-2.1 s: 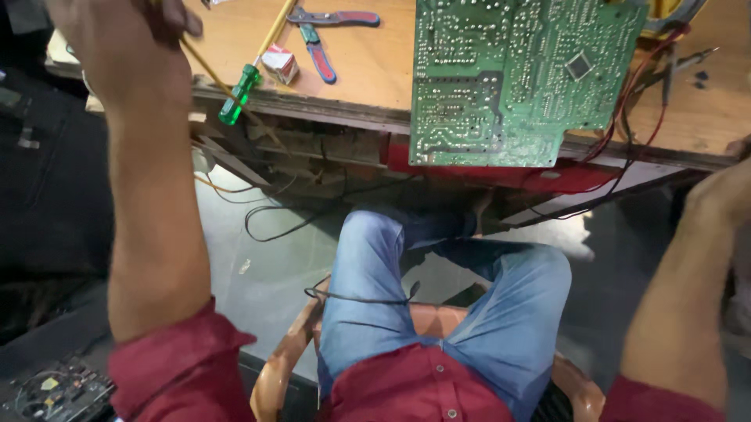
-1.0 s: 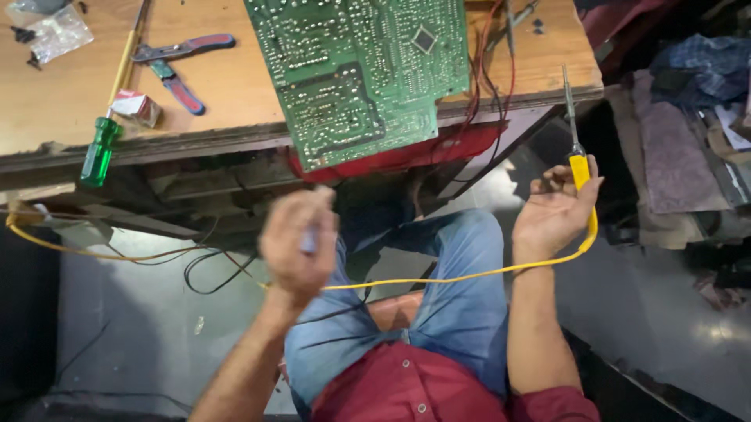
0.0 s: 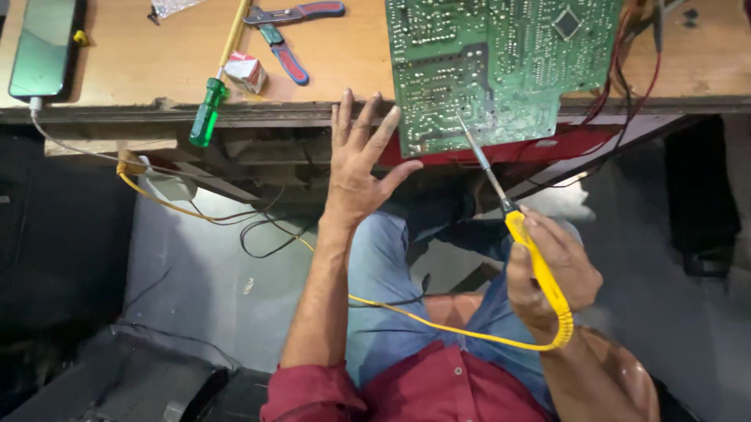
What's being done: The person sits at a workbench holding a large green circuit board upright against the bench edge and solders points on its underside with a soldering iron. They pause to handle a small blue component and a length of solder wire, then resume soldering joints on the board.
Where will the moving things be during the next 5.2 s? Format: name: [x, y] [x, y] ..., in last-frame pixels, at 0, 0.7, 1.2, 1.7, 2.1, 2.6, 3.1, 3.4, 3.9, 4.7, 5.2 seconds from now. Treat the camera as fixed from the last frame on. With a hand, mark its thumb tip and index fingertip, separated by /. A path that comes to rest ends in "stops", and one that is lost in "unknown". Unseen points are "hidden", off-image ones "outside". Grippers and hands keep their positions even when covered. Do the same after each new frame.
yellow soldering iron: [516, 223] [491, 207] [486, 206] [484, 205] [486, 203] [485, 203] [483, 204] [483, 204] [497, 197] [501, 194] [487, 199]
right hand: [524, 240]/[532, 222] [493, 221]/[501, 205] [485, 223]/[492, 206] [484, 221]/[487, 204] [485, 219]/[490, 202] [485, 219]/[490, 203] [483, 221]/[483, 207] [480, 220]/[482, 205] [500, 213]/[504, 197] [504, 207]/[509, 189] [489, 217]/[486, 199]

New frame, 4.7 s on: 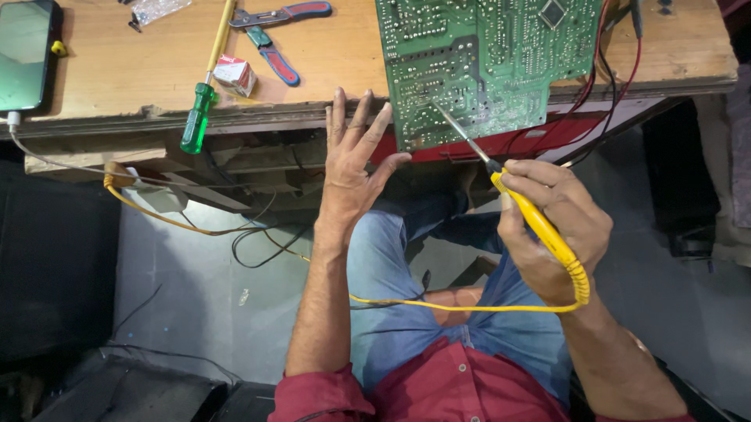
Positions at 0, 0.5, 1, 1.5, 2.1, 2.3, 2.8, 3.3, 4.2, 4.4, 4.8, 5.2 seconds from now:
yellow soldering iron: [501, 181] [488, 187] [482, 179] [485, 171] [665, 167] [698, 170] [667, 178] [672, 168] [569, 186] [552, 191] [518, 200] [499, 186]
right hand: [504, 194]/[509, 175] [490, 205]/[487, 187] [483, 205]/[478, 182] [483, 192]/[475, 167] [703, 179]/[684, 157] [733, 178]/[694, 162] [697, 182]/[665, 172] [663, 193]/[666, 185] [573, 203]/[569, 192] [552, 204]/[558, 194] [516, 205]/[531, 199] [497, 194]/[511, 181]

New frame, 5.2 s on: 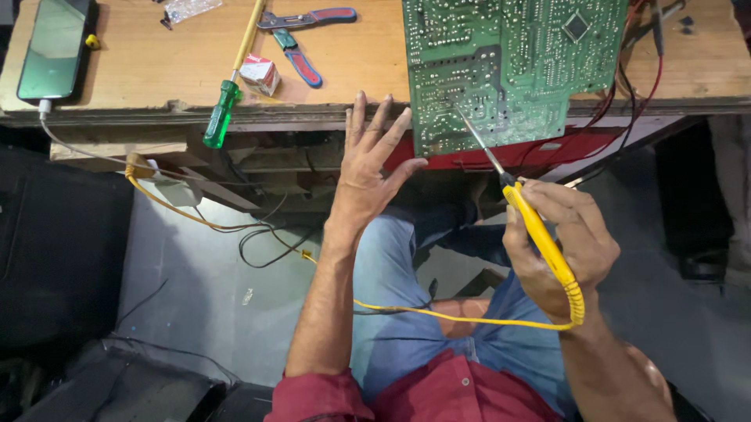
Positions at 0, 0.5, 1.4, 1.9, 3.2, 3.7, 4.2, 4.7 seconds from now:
right hand: [512, 202]/[527, 190] [508, 205]/[522, 191] [506, 210]/[516, 195] [507, 209]/[518, 194] [510, 204]/[521, 186] [510, 206]/[523, 192] [506, 205]/[517, 189] [498, 207]/[509, 193]

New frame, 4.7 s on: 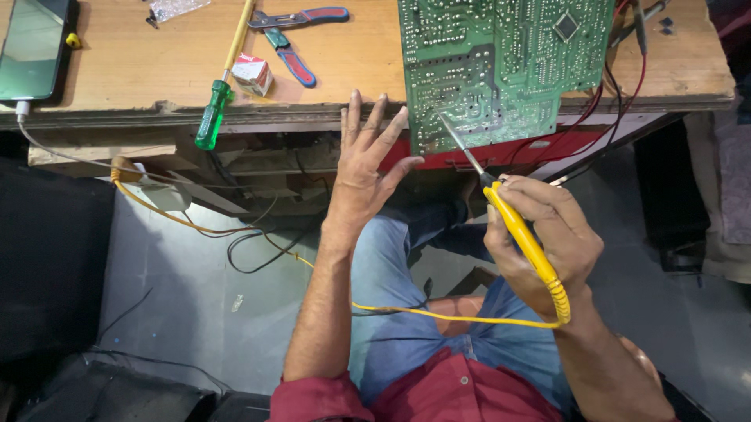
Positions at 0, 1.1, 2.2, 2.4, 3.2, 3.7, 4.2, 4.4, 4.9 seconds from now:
yellow soldering iron: [494, 193] [487, 195] [520, 211] [550, 200] [524, 206] [522, 212] [562, 206] stops
left hand: [419, 162]/[404, 111] [419, 162]/[405, 110] [417, 162]/[401, 109] [403, 167]/[382, 107] [413, 165]/[392, 110] [412, 166]/[400, 116] [410, 170]/[397, 122] stops
right hand: [491, 202]/[503, 188] [486, 206]/[495, 191] [521, 221]/[537, 208] [544, 214]/[567, 203] [523, 218]/[539, 208] [526, 228]/[537, 213] [584, 200]/[564, 199] [581, 202]/[564, 203] [588, 202]/[568, 195]

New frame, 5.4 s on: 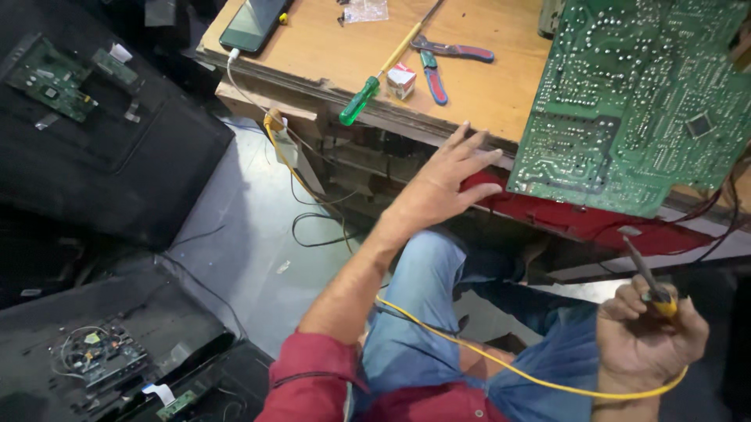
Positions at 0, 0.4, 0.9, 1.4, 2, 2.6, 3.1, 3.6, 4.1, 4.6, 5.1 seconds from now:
yellow soldering iron: [663, 301] [705, 330] outside outside outside outside outside outside [584, 324] [620, 340] [646, 276]
small red and white solder wire box: [401, 82] [401, 76] [389, 84] [399, 143] [417, 285] [423, 292] [426, 293] [434, 295] [514, 325] [565, 330] [515, 214]
left hand: [494, 193]/[498, 154] [420, 110]/[410, 70] [395, 97]/[399, 77] [407, 143]/[413, 140] [434, 280]/[434, 283] [439, 290]/[438, 289] [442, 294]/[440, 293] [450, 295]/[450, 292] [535, 337]/[533, 326] [596, 354]/[588, 335] [550, 216]/[540, 211]
right hand: [685, 314]/[663, 310] [726, 337]/[689, 329] outside outside outside outside outside outside [560, 345]/[565, 329] [599, 346]/[604, 344] [625, 287]/[629, 275]

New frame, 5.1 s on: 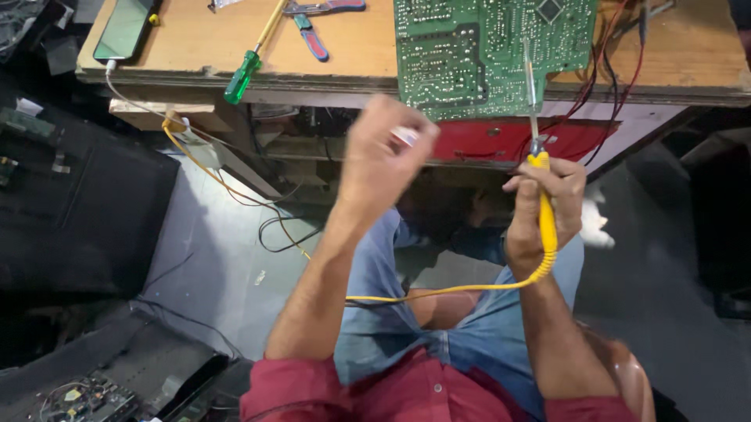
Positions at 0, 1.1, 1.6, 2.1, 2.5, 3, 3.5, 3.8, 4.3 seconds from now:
yellow soldering iron: [540, 164] [514, 181] [506, 180] [500, 178] [497, 176] [487, 179] [485, 176] stops
small red and white solder wire box: [402, 138] [392, 105] [396, 107] [398, 108] [401, 108] [392, 106] stops
left hand: [434, 132]/[425, 129] [414, 94]/[410, 90] [418, 96]/[412, 90] [419, 96]/[412, 90] [421, 98]/[413, 92] [414, 91]/[405, 86] stops
right hand: [525, 181]/[526, 169] [509, 192]/[520, 178] [503, 191]/[514, 176] [496, 190]/[508, 175] [495, 187]/[504, 173] [485, 192]/[483, 175] [484, 193]/[481, 175] [483, 191]/[481, 171] [484, 188]/[482, 168]

